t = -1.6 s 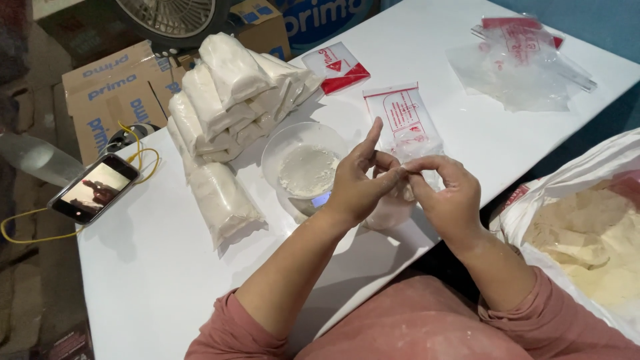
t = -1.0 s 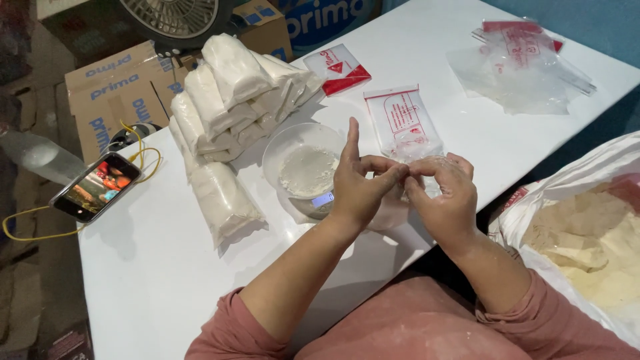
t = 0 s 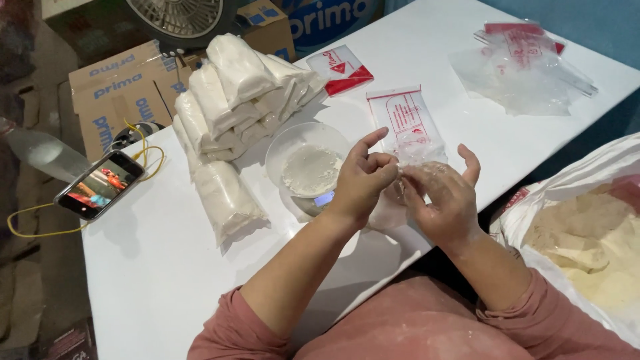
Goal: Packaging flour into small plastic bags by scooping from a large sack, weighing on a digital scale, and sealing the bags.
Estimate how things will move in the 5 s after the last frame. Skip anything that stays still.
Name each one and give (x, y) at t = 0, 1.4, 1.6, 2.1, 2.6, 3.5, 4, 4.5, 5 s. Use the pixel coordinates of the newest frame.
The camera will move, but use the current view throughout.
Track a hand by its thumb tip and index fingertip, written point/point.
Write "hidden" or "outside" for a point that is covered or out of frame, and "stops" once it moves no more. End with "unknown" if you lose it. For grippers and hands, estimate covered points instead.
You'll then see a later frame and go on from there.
flour-filled plastic bag: (390, 208) (402, 213) (404, 213) (406, 204) (408, 201) (414, 199) (416, 200) (410, 190) (411, 187)
left hand: (395, 172)/(384, 133) (413, 189)/(415, 175) (416, 189)/(416, 178) (407, 181)/(410, 169) (419, 186)/(413, 177) (421, 193)/(419, 182) (427, 191)/(427, 184) (430, 221)/(405, 169) (426, 209)/(406, 180)
right hand: (403, 178)/(406, 173) (421, 180)/(426, 180) (427, 177)/(428, 178) (422, 177)/(421, 163) (413, 180)/(419, 170) (426, 178)/(418, 169) (437, 166)/(436, 186) (422, 175)/(426, 145) (416, 170)/(418, 157)

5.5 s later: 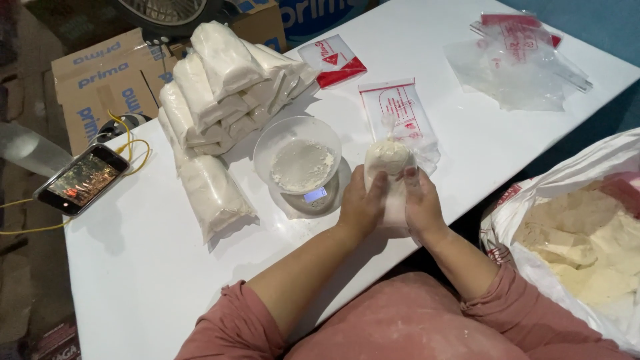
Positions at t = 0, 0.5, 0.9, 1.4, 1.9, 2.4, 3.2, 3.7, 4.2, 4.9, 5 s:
flour-filled plastic bag: (391, 185) (389, 186) (394, 181) (322, 138) (188, 163) (199, 176) (199, 189) stops
left hand: (389, 171)/(377, 169) (362, 162)/(374, 176) (396, 172)/(381, 167) (325, 136)/(280, 105) (175, 155)/(136, 148) (188, 171)/(148, 152) (395, 153)/(406, 110) (383, 154)/(385, 153) (395, 171)/(394, 143) (402, 174)/(409, 151) (404, 178)/(410, 153)
right hand: (405, 165)/(395, 169) (385, 179)/(391, 169) (420, 171)/(404, 163) (349, 133)/(328, 127) (190, 162)/(199, 129) (199, 181)/(192, 144) (401, 160)/(397, 142) (416, 159)/(416, 152) (415, 172)/(416, 172) (397, 149)/(410, 132) (397, 150)/(413, 124)

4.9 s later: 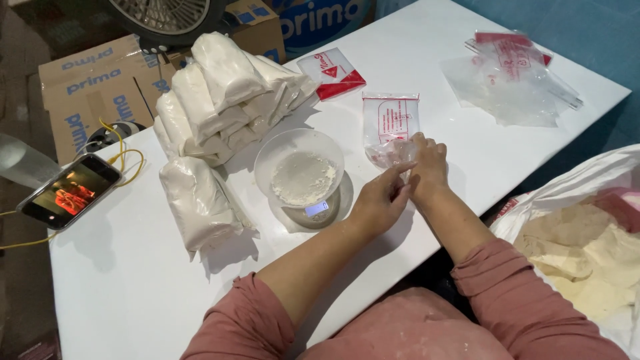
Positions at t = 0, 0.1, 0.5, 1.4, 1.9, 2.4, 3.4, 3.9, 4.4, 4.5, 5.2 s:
red-printed pack of plastic bags: (391, 127) (390, 127) (389, 126) (385, 131) (384, 130) (384, 138) (381, 140) (381, 139) (379, 144) (379, 145) (379, 136)
clear plastic bag: hidden hidden hidden hidden hidden hidden hidden hidden (409, 187) (409, 189) (454, 170)
left hand: (406, 190)/(413, 167) (408, 193)/(414, 169) (403, 190)/(404, 167) (398, 188)/(395, 159) (398, 188)/(394, 161) (399, 190)/(394, 155) (394, 191)/(385, 155) (395, 192)/(385, 155) (392, 188)/(388, 158) (393, 190)/(389, 161) (389, 162)/(387, 139)
right hand: (397, 163)/(410, 146) (398, 164)/(413, 138) (402, 163)/(410, 153) (397, 169)/(395, 132) (393, 159)/(396, 149) (397, 173)/(402, 171) (393, 171)/(396, 168) (396, 169)/(399, 168) (395, 186)/(395, 176) (396, 190)/(395, 176) (491, 168)/(487, 168)

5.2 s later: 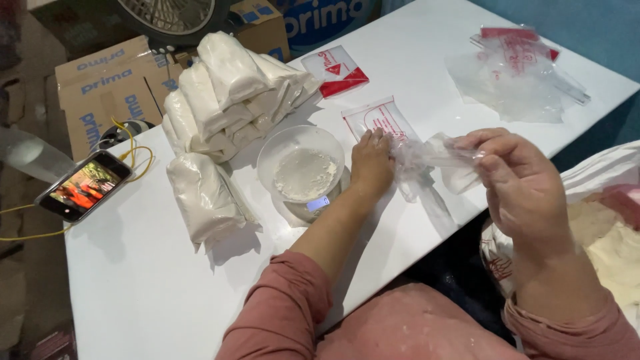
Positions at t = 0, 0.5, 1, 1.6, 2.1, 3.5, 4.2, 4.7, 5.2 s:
clear plastic bag: (447, 160) (504, 136) (435, 126) (400, 162) (422, 170) (410, 172) (413, 167) (403, 160) (395, 160)
left hand: (391, 155)/(388, 133) (419, 162)/(438, 140) (399, 146)/(389, 161) (369, 205)/(362, 205) (413, 174)/(398, 167) (387, 177)/(395, 159) (404, 186)/(387, 176) (384, 173)/(393, 139) (372, 159)/(370, 129)
right hand: (483, 157)/(479, 158) (624, 57)/(597, 61) (420, 169)/(404, 155) (455, 134)/(422, 141) (403, 169)/(419, 180) (403, 193)/(416, 182) (426, 170)/(431, 149) (412, 178)/(416, 160) (414, 167)/(417, 149)

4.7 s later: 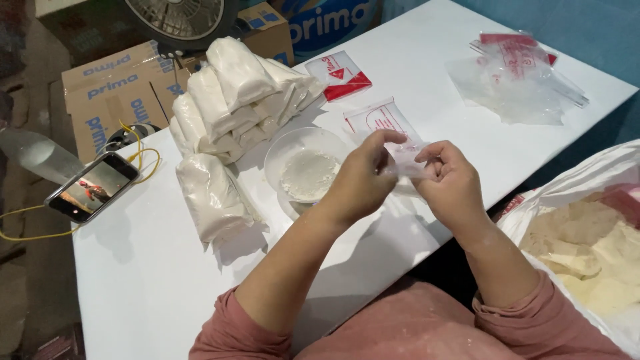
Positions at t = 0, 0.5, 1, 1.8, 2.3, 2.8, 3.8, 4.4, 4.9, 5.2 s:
clear plastic bag: (408, 162) (400, 161) (417, 151) (407, 156) (407, 145) (418, 145) (546, 178) (588, 252) (572, 229) (569, 230)
left hand: (390, 174)/(398, 141) (377, 161)/(375, 132) (387, 177)/(403, 132) (385, 155)/(378, 124) (384, 161)/(385, 148) (388, 161)/(390, 157) (546, 159)/(539, 154) (581, 235)/(576, 227) (563, 213)/(559, 209) (560, 213)/(556, 208)
right hand: (417, 179)/(420, 161) (419, 168)/(421, 151) (440, 152)/(441, 144) (430, 159)/(437, 153) (409, 168)/(425, 157) (442, 147)/(451, 146) (550, 201)/(531, 171) (593, 234)/(587, 243) (568, 251)/(589, 246) (576, 229)/(580, 229)

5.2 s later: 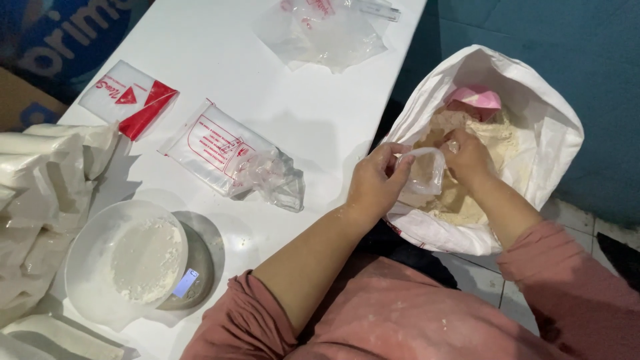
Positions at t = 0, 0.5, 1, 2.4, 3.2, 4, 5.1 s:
flour-coated scoop: (450, 148) (451, 174) (489, 147) (458, 184) (430, 157) (446, 198) (438, 146)
left hand: (409, 160)/(406, 154) (408, 160)/(405, 156) (417, 154)/(412, 162) (409, 154)/(406, 148) (409, 165)/(405, 158) (402, 163)/(401, 160) (398, 171)/(397, 166)
right hand: (437, 148)/(440, 143) (440, 159)/(443, 160) (507, 116)/(497, 122) (458, 157)/(462, 157) (421, 154)/(429, 146) (441, 179)/(441, 184) (424, 141)/(432, 133)

